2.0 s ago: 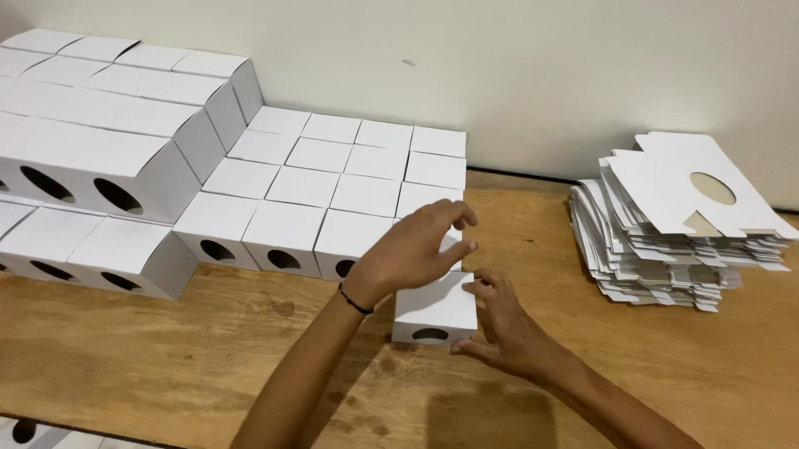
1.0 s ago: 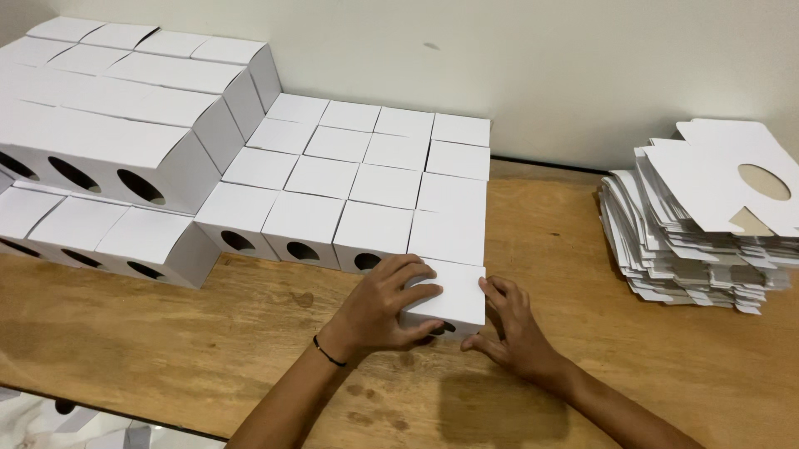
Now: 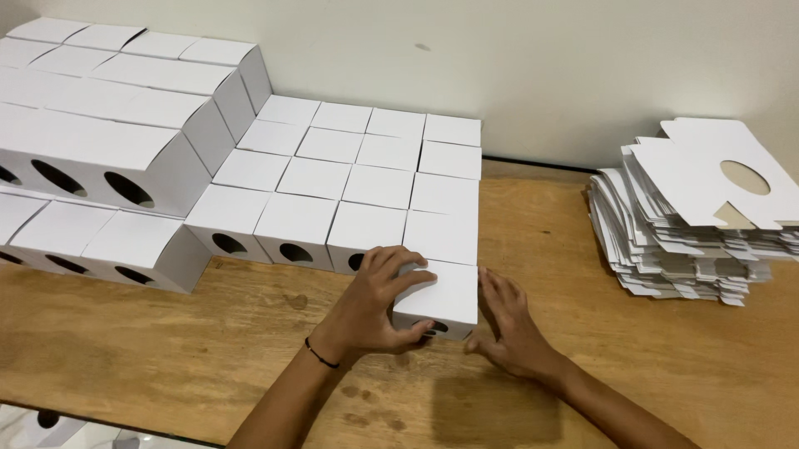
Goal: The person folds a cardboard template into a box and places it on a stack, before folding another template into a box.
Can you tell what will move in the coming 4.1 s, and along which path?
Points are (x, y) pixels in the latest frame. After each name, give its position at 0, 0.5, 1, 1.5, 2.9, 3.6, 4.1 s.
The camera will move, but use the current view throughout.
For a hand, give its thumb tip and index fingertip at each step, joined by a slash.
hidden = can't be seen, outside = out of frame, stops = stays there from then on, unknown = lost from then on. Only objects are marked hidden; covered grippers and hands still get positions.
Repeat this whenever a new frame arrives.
white cardboard box with oval window: (436, 299) (470, 290) stops
white foldable cardboard box template: (727, 173) (727, 173) (762, 166) (644, 103) (790, 174) (759, 193) (735, 180)
left hand: (435, 332)/(436, 288) (639, 309)/(636, 308) (685, 227)/(679, 225) (616, 171)/(591, 167) (675, 324)/(694, 166) (629, 193)/(610, 210) (589, 154)/(561, 200)
right hand: (464, 351)/(483, 277) (658, 224)/(684, 185) (730, 196)/(722, 206) (656, 219)/(655, 191) (631, 277)/(656, 206) (696, 209)/(716, 205) (718, 205)/(705, 228)

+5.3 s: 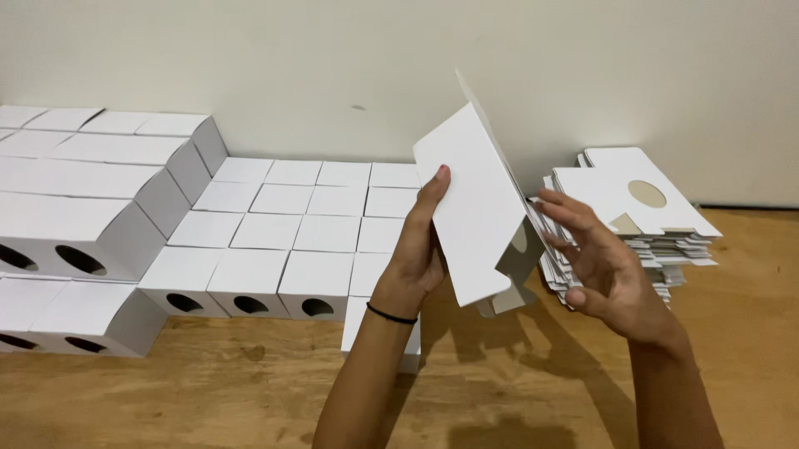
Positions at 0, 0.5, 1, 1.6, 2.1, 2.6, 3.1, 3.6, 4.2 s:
white foldable cardboard box template: (487, 212) (524, 235) (567, 213) (609, 186) (580, 192) (547, 181) (527, 194) (526, 216) (550, 240)
left hand: (446, 176)/(479, 178) (491, 192)/(520, 200) (551, 282)/(494, 184) (521, 230)/(533, 230) (518, 237)/(524, 266) (495, 211)/(495, 250) (524, 271)/(457, 154) (528, 272)/(481, 191) (556, 294)/(535, 224)
right hand: (569, 298)/(545, 218) (551, 306)/(565, 222) (591, 222)/(605, 197) (583, 226)/(576, 214) (542, 237)/(535, 239) (545, 231)/(538, 263) (553, 234)/(566, 271) (572, 232)/(582, 195) (570, 238)/(587, 212)

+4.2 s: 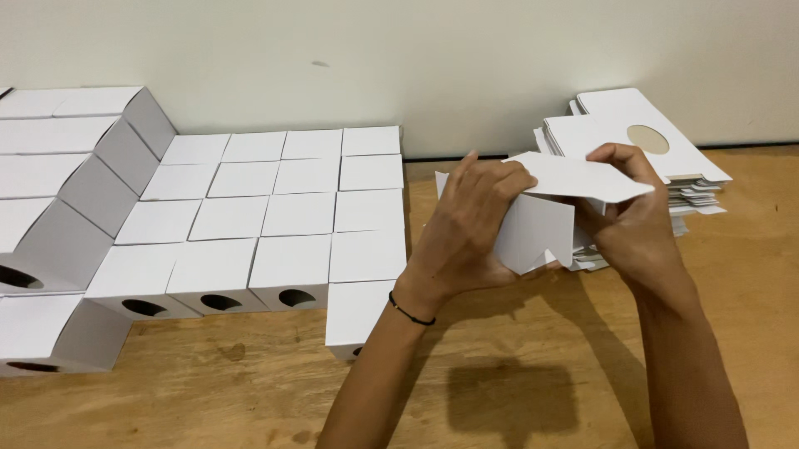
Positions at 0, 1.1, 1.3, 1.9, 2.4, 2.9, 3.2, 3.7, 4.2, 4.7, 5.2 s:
white foldable cardboard box template: (549, 206) (567, 216) (568, 219) (539, 217) (562, 181) (509, 193) (505, 193) (511, 208) (527, 218) (534, 212) (544, 206)
left hand: (559, 267)/(533, 189) (490, 188)/(513, 135) (531, 204)/(544, 158) (487, 227)/(503, 175) (519, 197)/(514, 176) (511, 195)/(500, 143) (501, 185)/(485, 142) (506, 194)/(493, 151) (511, 204)/(505, 144) (530, 221)/(521, 145) (555, 222)/(527, 151)
right hand: (571, 201)/(590, 169) (626, 177)/(612, 169) (628, 174)/(604, 174) (570, 206)/(549, 202) (632, 170)/(630, 150) (534, 228)/(550, 203) (522, 224)/(554, 193) (525, 233)/(534, 211) (548, 240)/(532, 166) (527, 225)/(554, 160) (568, 213)/(612, 143)

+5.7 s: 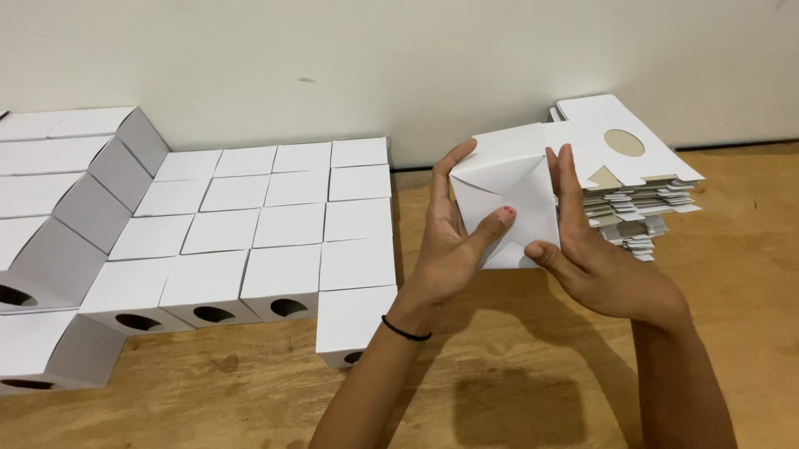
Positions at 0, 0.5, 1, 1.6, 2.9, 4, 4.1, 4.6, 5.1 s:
white foldable cardboard box template: (507, 200) (527, 206) (530, 211) (526, 221) (498, 200) (538, 196) (552, 183) (513, 197) (513, 180)
left hand: (510, 215)/(475, 150) (532, 239)/(506, 162) (530, 247)/(514, 175) (524, 258)/(527, 185) (511, 265)/(544, 182) (475, 214)/(478, 171) (484, 210)/(491, 169) (480, 197)/(454, 167) (467, 204)/(435, 146)
right hand: (530, 249)/(572, 156) (558, 214)/(607, 134) (562, 206)/(595, 128) (547, 225)/(533, 169) (516, 220)/(513, 183) (568, 235)/(573, 172) (574, 209)/(590, 147) (558, 220)/(596, 136) (539, 237)/(612, 136)

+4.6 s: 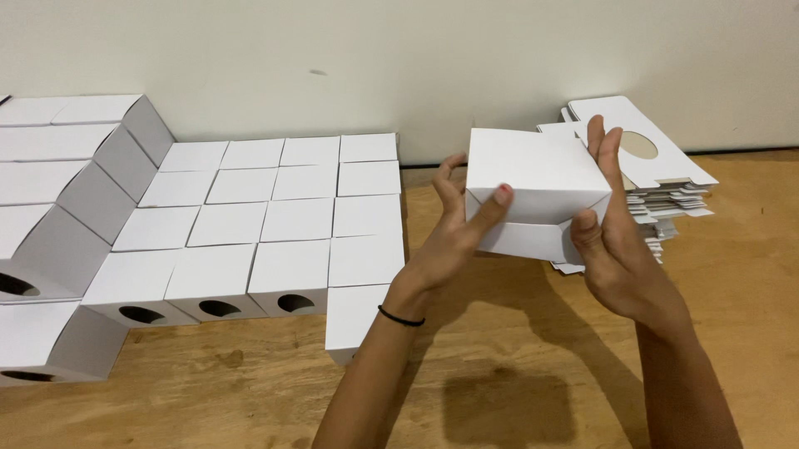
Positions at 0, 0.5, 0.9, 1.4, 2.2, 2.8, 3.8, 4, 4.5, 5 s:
white foldable cardboard box template: (534, 196) (534, 178) (591, 176) (567, 192) (550, 227) (529, 237) (578, 272) (587, 280) (586, 320) (592, 326)
left hand: (503, 195)/(472, 164) (488, 201)/(452, 142) (520, 250)/(489, 138) (512, 242)/(483, 142) (502, 215)/(522, 214) (478, 205)/(493, 152) (489, 236)/(534, 257) (504, 312)/(539, 284) (515, 226)/(512, 292) (509, 226)/(493, 288)
right hand: (583, 220)/(620, 136) (558, 238)/(640, 136) (580, 249)/(637, 151) (581, 266)/(665, 132) (613, 276)/(628, 181) (591, 272)/(578, 203) (713, 235)/(654, 298) (760, 245)/(655, 296) (749, 241)/(685, 301) (722, 221)/(676, 291)

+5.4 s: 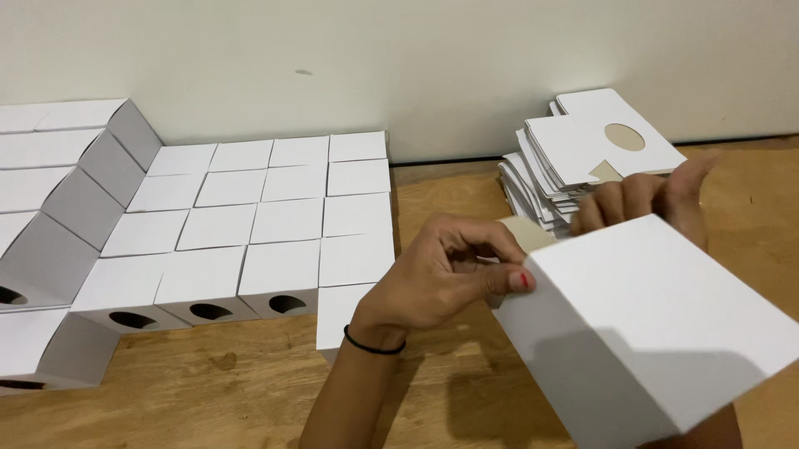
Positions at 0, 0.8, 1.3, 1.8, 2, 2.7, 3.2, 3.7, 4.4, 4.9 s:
white foldable cardboard box template: (637, 324) (599, 162) (569, 149) (525, 168) (542, 186) (553, 229) (538, 249) (525, 245) (538, 295) (517, 211)
left hand: (531, 285)/(525, 288) (483, 215)/(504, 214) (485, 233)/(507, 231) (459, 181)/(490, 173) (496, 205)/(515, 257) (521, 315)/(500, 165) (499, 279)/(494, 207) (486, 216)/(491, 178) (527, 277)/(543, 246) (500, 206)/(502, 200)
right hand: (696, 201)/(653, 250) (631, 209)/(601, 207) (623, 172)/(599, 210) (582, 180)/(603, 157) (605, 169)/(603, 162) (584, 192)/(585, 181) (585, 292)/(584, 212) (624, 365)/(563, 229) (559, 270)/(558, 261) (572, 197)/(569, 188)

